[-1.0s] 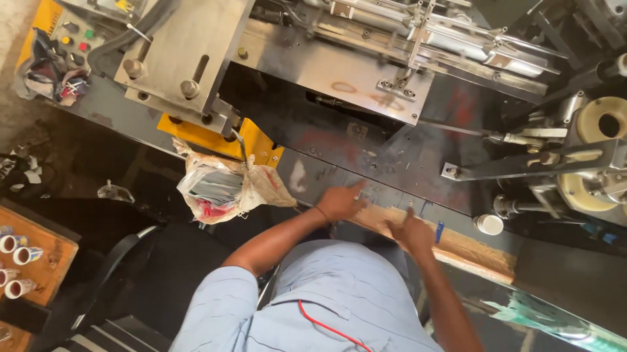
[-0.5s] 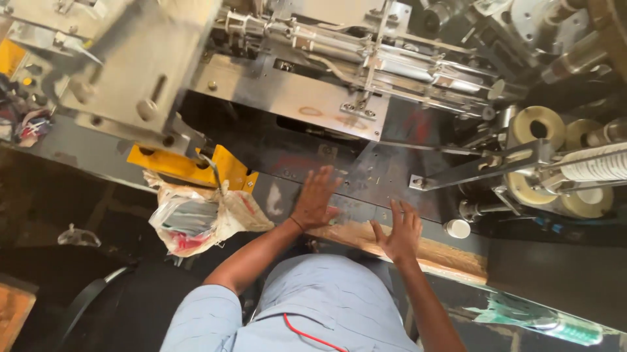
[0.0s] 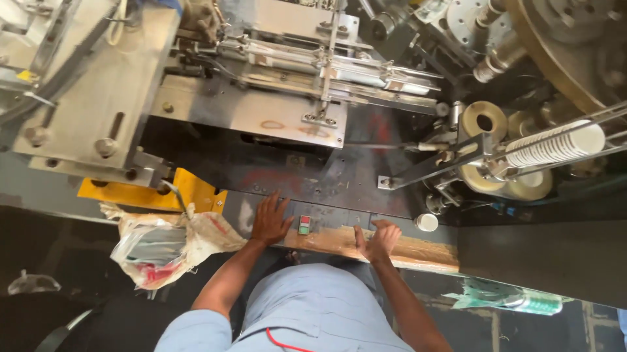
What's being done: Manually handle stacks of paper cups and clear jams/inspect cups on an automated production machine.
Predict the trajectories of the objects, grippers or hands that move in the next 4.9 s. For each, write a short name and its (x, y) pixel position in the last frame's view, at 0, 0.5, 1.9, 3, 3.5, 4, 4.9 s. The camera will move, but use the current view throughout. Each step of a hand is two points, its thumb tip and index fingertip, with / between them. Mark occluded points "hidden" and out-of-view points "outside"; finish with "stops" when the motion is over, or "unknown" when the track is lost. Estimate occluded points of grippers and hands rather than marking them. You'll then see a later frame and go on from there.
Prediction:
single white paper cup: (426, 223) (426, 223) (426, 223) (426, 223) (426, 223) (426, 223) (359, 237)
left hand: (291, 218)/(286, 197) (288, 217)/(282, 204) (293, 210)/(287, 197) (294, 210)/(289, 197) (293, 209)/(288, 197) (288, 212)/(283, 199) (364, 256)/(369, 226)
right hand: (356, 227)/(374, 219) (380, 217)/(385, 224) (380, 227)/(386, 237) (382, 224)/(387, 230) (383, 224)/(389, 231) (385, 228)/(396, 224) (359, 241)/(369, 221)

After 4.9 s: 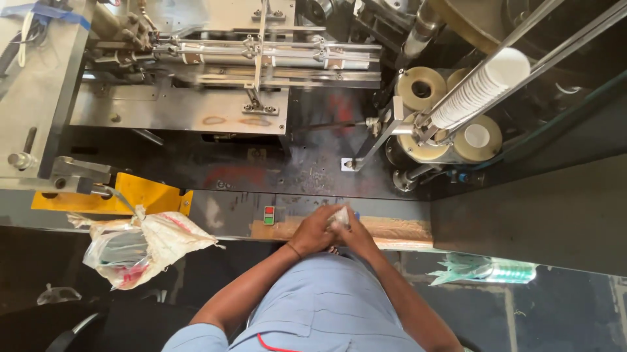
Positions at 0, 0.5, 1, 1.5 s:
single white paper cup: (339, 219) (330, 211) (323, 211) (334, 209)
long stack of white paper cups: (480, 89) (480, 89) (562, 81) hidden
left hand: (340, 236)/(342, 206) (334, 229)/(333, 193) (328, 218)/(332, 197) (342, 222)/(342, 191)
right hand: (339, 223)/(349, 202) (469, 191)/(446, 171) (493, 107)/(580, 56) unknown

